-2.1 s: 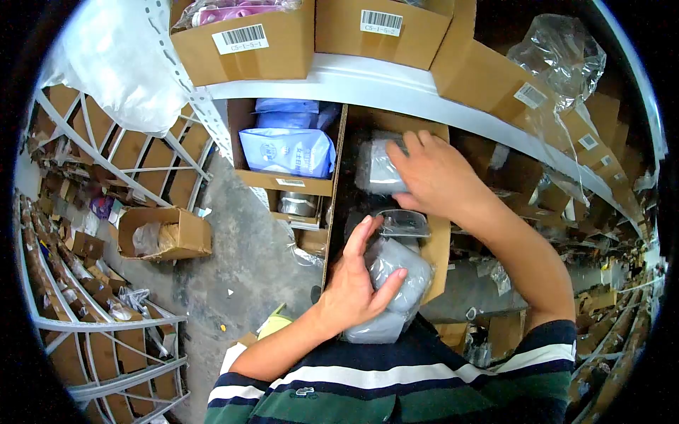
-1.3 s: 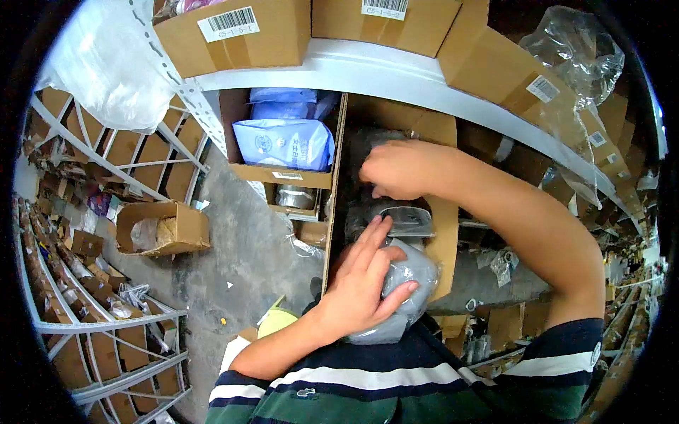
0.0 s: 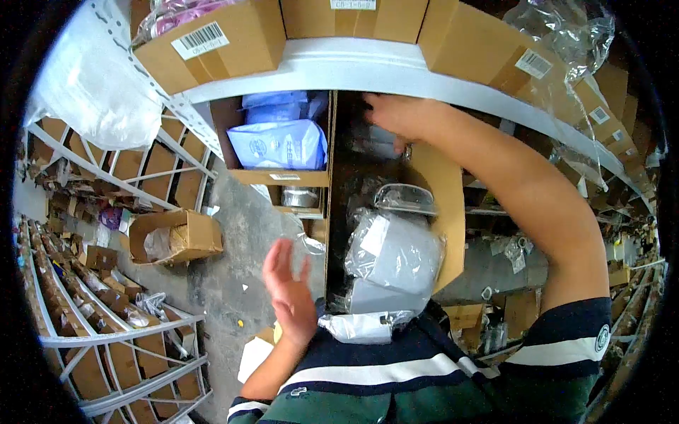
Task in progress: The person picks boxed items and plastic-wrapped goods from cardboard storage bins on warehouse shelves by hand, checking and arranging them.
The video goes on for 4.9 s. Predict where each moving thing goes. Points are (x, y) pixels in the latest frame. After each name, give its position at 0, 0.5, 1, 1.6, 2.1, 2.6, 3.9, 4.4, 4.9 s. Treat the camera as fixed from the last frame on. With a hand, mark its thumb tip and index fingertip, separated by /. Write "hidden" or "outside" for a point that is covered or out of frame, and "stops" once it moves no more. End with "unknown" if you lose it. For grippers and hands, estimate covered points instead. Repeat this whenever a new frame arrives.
plastic-wrapped gray case: (404, 198) (404, 198) (404, 198) (409, 204) (400, 175) hidden hidden hidden (387, 173)
plastic-wrapped gray case: (396, 251) (396, 251) (396, 251) (396, 251) (396, 251) (380, 193) (394, 181) (511, 223) (483, 317)
left hand: (289, 319)/(281, 252) (335, 324)/(317, 255) (355, 315)/(329, 264) (360, 325)/(332, 276) (355, 324)/(328, 278) (355, 326)/(327, 275) (353, 323)/(329, 273) (339, 320)/(326, 270) (339, 317)/(328, 271)
right hand: (406, 148)/(378, 118) (404, 145)/(375, 115) (409, 152)/(376, 120) (423, 200)/(390, 177) (421, 170)/(391, 147) (392, 169)/(389, 154) (418, 205)/(386, 144) (494, 268)/(533, 171) (499, 337)/(472, 296)

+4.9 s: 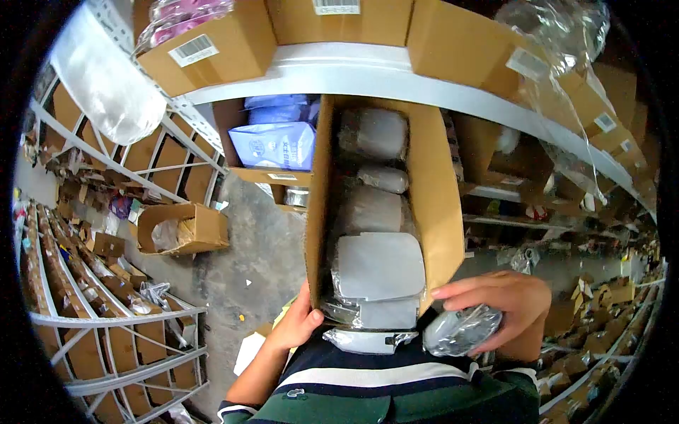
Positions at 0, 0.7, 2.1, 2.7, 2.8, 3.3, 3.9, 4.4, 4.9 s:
long open cardboard bin: (380, 212) (366, 213) (360, 207) (365, 209) (370, 210) (383, 215) (393, 211) (388, 212) (367, 204)
plastic-wrapped gray case: (463, 330) (445, 353) (553, 200) (502, 156) (502, 153) hidden hidden hidden hidden
plastic-wrapped gray case: (368, 340) (368, 340) (529, 163) hidden hidden hidden hidden hidden hidden
plastic-wrapped gray case: (373, 210) (373, 210) (373, 210) (373, 210) (373, 210) (373, 210) (378, 221) (525, 236) (523, 158)
left hand: (319, 315)/(317, 271) (344, 343)/(327, 296) (339, 322)/(331, 296) (339, 322)/(330, 294) (340, 322)/(329, 293) (347, 327)/(326, 278) (347, 327)/(320, 267) (342, 324)/(322, 276) (338, 314)/(333, 296)
right hand: (478, 353)/(449, 308) (466, 371)/(434, 328) (545, 224)/(557, 187) (504, 174)/(500, 140) (507, 174)/(504, 144) (407, 200)/(395, 189) (399, 229)/(370, 201) (537, 269)/(562, 214) (537, 175)/(535, 171)

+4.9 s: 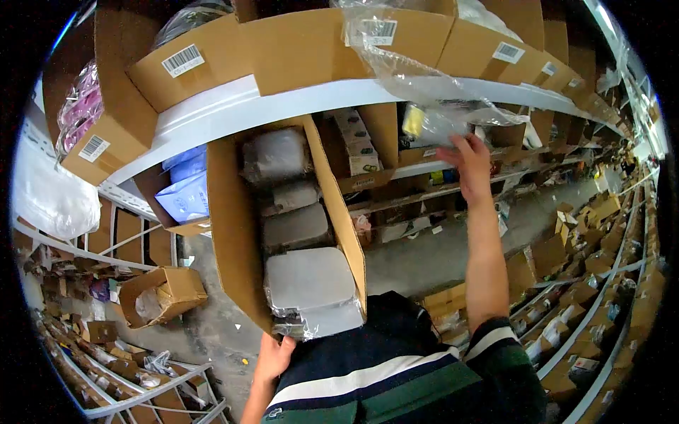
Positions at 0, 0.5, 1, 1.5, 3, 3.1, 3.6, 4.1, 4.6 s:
long open cardboard bin: (289, 225) (304, 226) (310, 227) (314, 226) (307, 230) (306, 228) (311, 232) (313, 229) (311, 225)
plastic-wrapped gray case: (293, 196) (293, 196) (281, 198) (265, 200) hidden hidden hidden hidden (271, 215)
plastic-wrapped gray case: (435, 124) (399, 127) hidden hidden hidden hidden hidden hidden hidden
left hand: (292, 334)/(290, 318) (297, 336)/(285, 309) (301, 340)/(273, 298) (303, 333)/(268, 292) stops
right hand: (454, 136)/(453, 132) (417, 158)/(427, 140) (287, 212)/(286, 209) (284, 209)/(275, 196) (282, 209)/(276, 214) (275, 199)/(276, 198) (275, 213)/(278, 203) (294, 211)/(286, 207) (330, 292)/(317, 254)

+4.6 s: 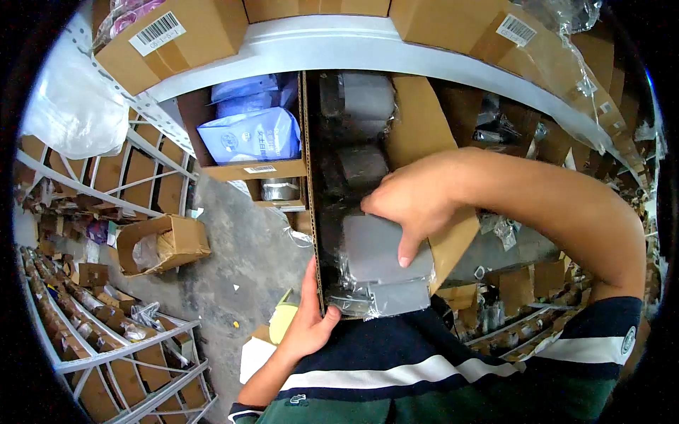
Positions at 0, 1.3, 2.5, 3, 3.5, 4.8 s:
plastic-wrapped gray case: (384, 247) (357, 189) (351, 172) (351, 172) (351, 172) hidden
plastic-wrapped gray case: (399, 297) (399, 297) (399, 297) (399, 294) (380, 213) (360, 146)
right hand: (413, 264)/(395, 222) (359, 173)/(358, 171) (394, 201)/(406, 201) (414, 273)/(376, 260) (407, 193)/(380, 166) (418, 299)/(468, 228)

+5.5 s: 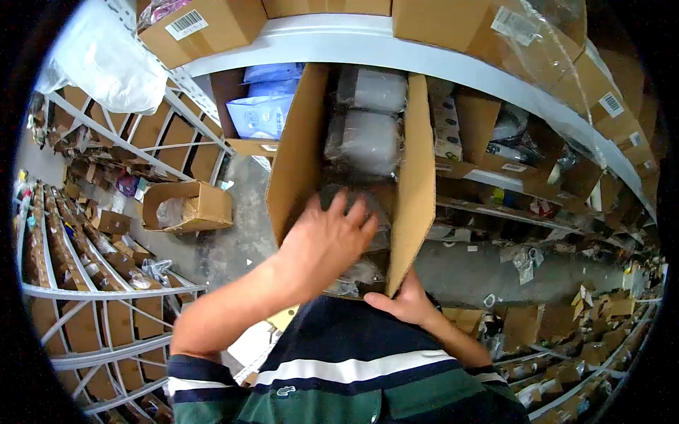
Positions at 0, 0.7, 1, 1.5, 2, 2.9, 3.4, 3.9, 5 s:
long open cardboard bin: (355, 180) (356, 177) (356, 182) (366, 175) (367, 177) (364, 174) (360, 173) (364, 167) (353, 172)
plastic-wrapped gray case: (366, 220) (359, 241) (219, 278) (229, 264) (250, 265) (278, 280) (278, 278) (302, 272) (286, 281)
plastic-wrapped gray case: (359, 273) (368, 295) (250, 303) (252, 291) (270, 295) (303, 308) (303, 303) (330, 298) (372, 309)
left hand: (348, 242)/(372, 214) (325, 267)/(353, 229) (238, 343)/(181, 258) (227, 320)/(198, 240) (243, 320)/(228, 243) (276, 339)/(250, 260) (274, 331)/(255, 261) (302, 329)/(287, 256) (280, 301)/(261, 257)
right hand: (365, 301)/(394, 238) (369, 296)/(398, 232) (372, 302)/(400, 233) (371, 297)/(399, 232) (370, 295)/(393, 240) (367, 286)/(392, 237) (371, 270)/(399, 222) (367, 281)/(396, 233) (373, 341)/(421, 270)

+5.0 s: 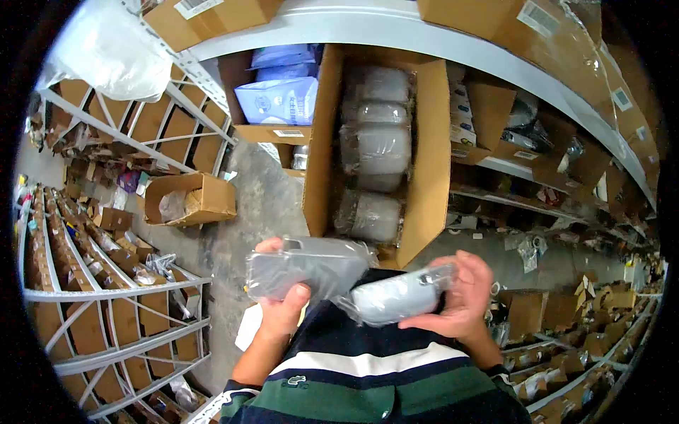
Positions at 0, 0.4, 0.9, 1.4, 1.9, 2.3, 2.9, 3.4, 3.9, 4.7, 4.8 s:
plastic-wrapped gray case: (377, 148) (377, 148) (377, 148) (377, 148) (388, 112) (387, 84) (384, 75) stops
plastic-wrapped gray case: (308, 271) (344, 282) (392, 297) (444, 270) (454, 247) (392, 278) (396, 212) (400, 204) (409, 241) (416, 244) (419, 244)
plastic-wrapped gray case: (396, 297) (391, 314) (399, 326) (464, 289) (465, 271) (405, 301) (412, 241) (414, 233) (417, 267) (424, 268) (426, 269)
left hand: (305, 293)/(280, 247) (332, 343)/(315, 268) (384, 355)/(361, 284) (387, 247)/(387, 213) (383, 175)/(396, 149) (386, 147)/(401, 121) (381, 126)/(381, 116) (383, 129)/(390, 117) (381, 100)/(391, 77) (382, 118)/(385, 113) (379, 128)/(382, 118)
right hand: (400, 329)/(450, 255) (395, 338)/(434, 271) (401, 355)/(437, 282) (466, 313)/(478, 239) (477, 292)/(488, 232) (413, 321)/(425, 258) (408, 271)/(445, 205) (411, 261)/(447, 198) (416, 290)/(450, 228) (423, 292)/(451, 237) (424, 293)/(453, 238)

